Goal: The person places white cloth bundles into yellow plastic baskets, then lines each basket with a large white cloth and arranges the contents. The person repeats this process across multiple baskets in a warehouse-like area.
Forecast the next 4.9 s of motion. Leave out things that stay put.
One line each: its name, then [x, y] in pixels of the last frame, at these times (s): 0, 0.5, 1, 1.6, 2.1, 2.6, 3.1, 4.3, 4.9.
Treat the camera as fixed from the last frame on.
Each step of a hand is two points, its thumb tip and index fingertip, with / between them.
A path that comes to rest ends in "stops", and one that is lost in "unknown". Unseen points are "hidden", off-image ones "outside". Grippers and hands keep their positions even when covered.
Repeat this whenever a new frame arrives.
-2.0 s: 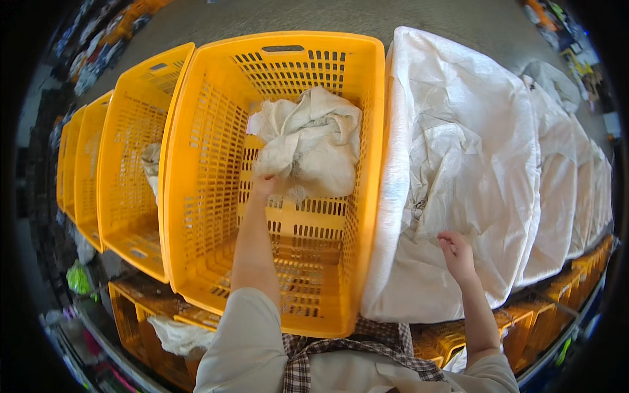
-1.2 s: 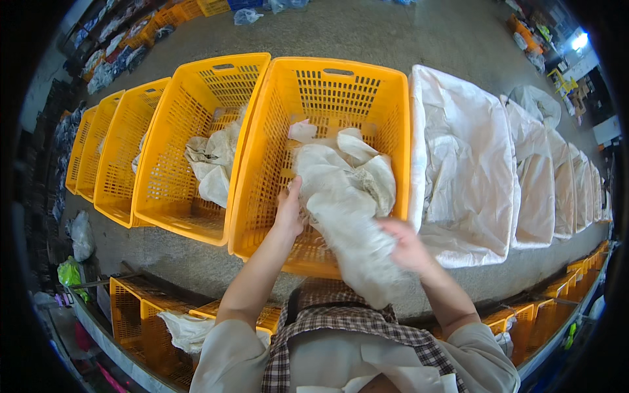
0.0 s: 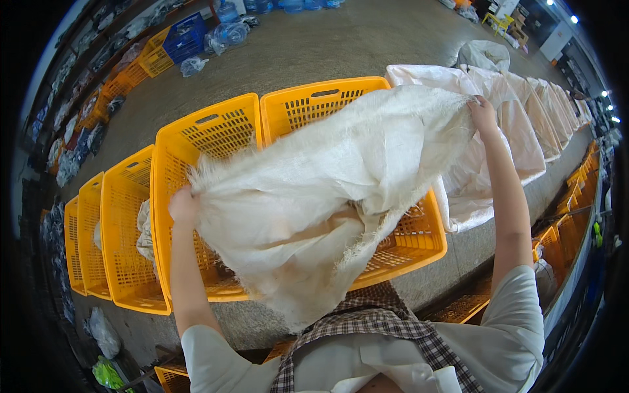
white woven sack: [324, 196] [351, 168] [334, 129] [326, 127] [348, 125] [351, 128] [364, 144] [355, 184] [337, 200]
left hand: [203, 199]/[193, 189] [257, 160]/[259, 151] [230, 79]/[231, 80] [273, 101]/[261, 100] [271, 99]/[257, 102] [261, 133]/[261, 135] [274, 148]/[261, 150] [300, 261]/[319, 247] [299, 299]/[298, 302]
right hand: [466, 104]/[467, 98] [453, 118]/[451, 114] [422, 58]/[421, 63] [378, 89]/[388, 85] [408, 162]/[420, 142] [407, 155]/[417, 135] [404, 216]/[401, 207] [421, 266]/[417, 255] [417, 278]/[416, 263]

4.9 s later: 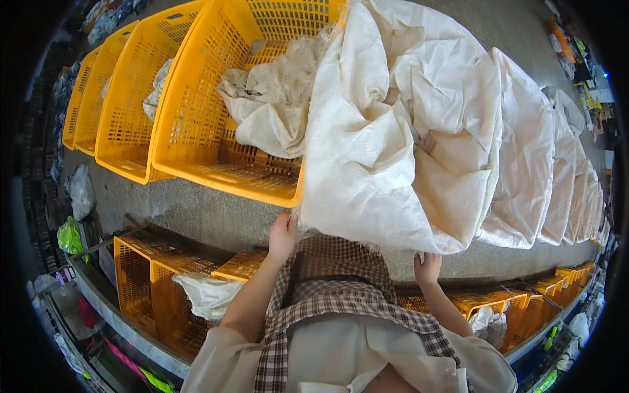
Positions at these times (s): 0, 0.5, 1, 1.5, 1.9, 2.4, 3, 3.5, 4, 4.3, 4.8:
white woven sack: [398, 133] [401, 138] [431, 116] [408, 111] [395, 120] [404, 100] stops
white woven sack: [270, 103] [270, 103] [270, 103] [270, 103] [270, 103] [281, 90] [241, 63] [209, 129] [190, 63] [168, 70] [193, 65]
left hand: [294, 218]/[291, 221] [305, 214]/[304, 208] [287, 223]/[286, 219] [362, 208]/[364, 185] [356, 203]/[349, 196] [279, 93]/[275, 83] [208, 80]/[235, 78] [118, 209]/[120, 201] [174, 99]/[170, 64] [137, 56]/[142, 42] [138, 41]/[142, 34]
right hand: [416, 258]/[423, 242] [398, 249]/[406, 238] [423, 209]/[417, 190] [422, 114]/[425, 107] [371, 176]/[381, 167] [394, 148]/[393, 145] [300, 85]/[332, 82] [323, 51]/[327, 51] outside [341, 22]/[342, 0] [380, 31]/[372, 39]

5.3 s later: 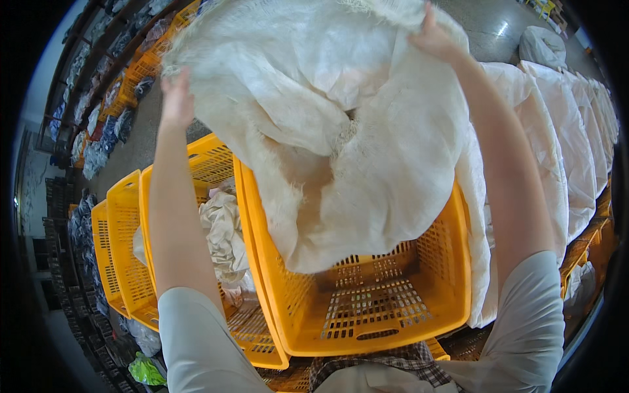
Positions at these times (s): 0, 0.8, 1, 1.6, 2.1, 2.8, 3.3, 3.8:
white woven sack: [334, 123] [348, 154] [359, 155] [367, 159] [368, 167] [361, 167] [368, 194] [368, 241]
left hand: [184, 72]/[177, 76] [244, 116]/[233, 115] [248, 116]/[236, 112] [251, 162]/[248, 137] [258, 193]/[244, 167] [329, 265]/[333, 237] [332, 281]/[340, 256] [307, 357]/[308, 348]
right hand: [409, 21]/[421, 3] [409, 103]/[427, 89] [427, 152]/[436, 139] [427, 148]/[433, 140] [432, 186]/[451, 166] [422, 241]/[417, 221] [429, 331]/[426, 325] [456, 337]/[454, 333]

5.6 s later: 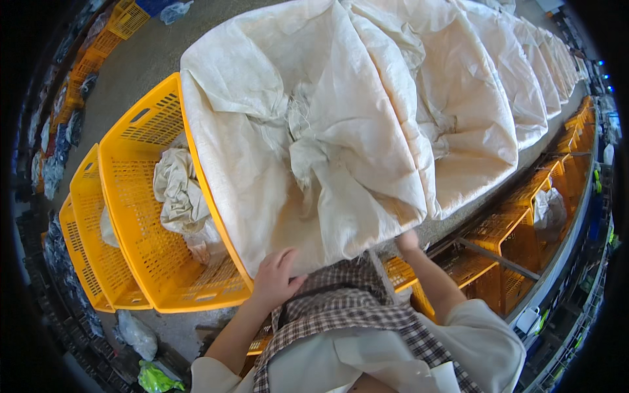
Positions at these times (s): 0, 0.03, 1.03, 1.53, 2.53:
white woven sack: [300, 142] [299, 140] [306, 141] [275, 137] [275, 137]
left hand: [301, 272]/[295, 252] [304, 269]/[298, 247] [314, 221]/[312, 212] [191, 224]/[176, 207] [158, 256]/[154, 246]
right hand: [396, 232]/[400, 224] [392, 229]/[396, 221] [356, 186]/[357, 177] [296, 188]/[292, 186] [179, 211]/[185, 188]

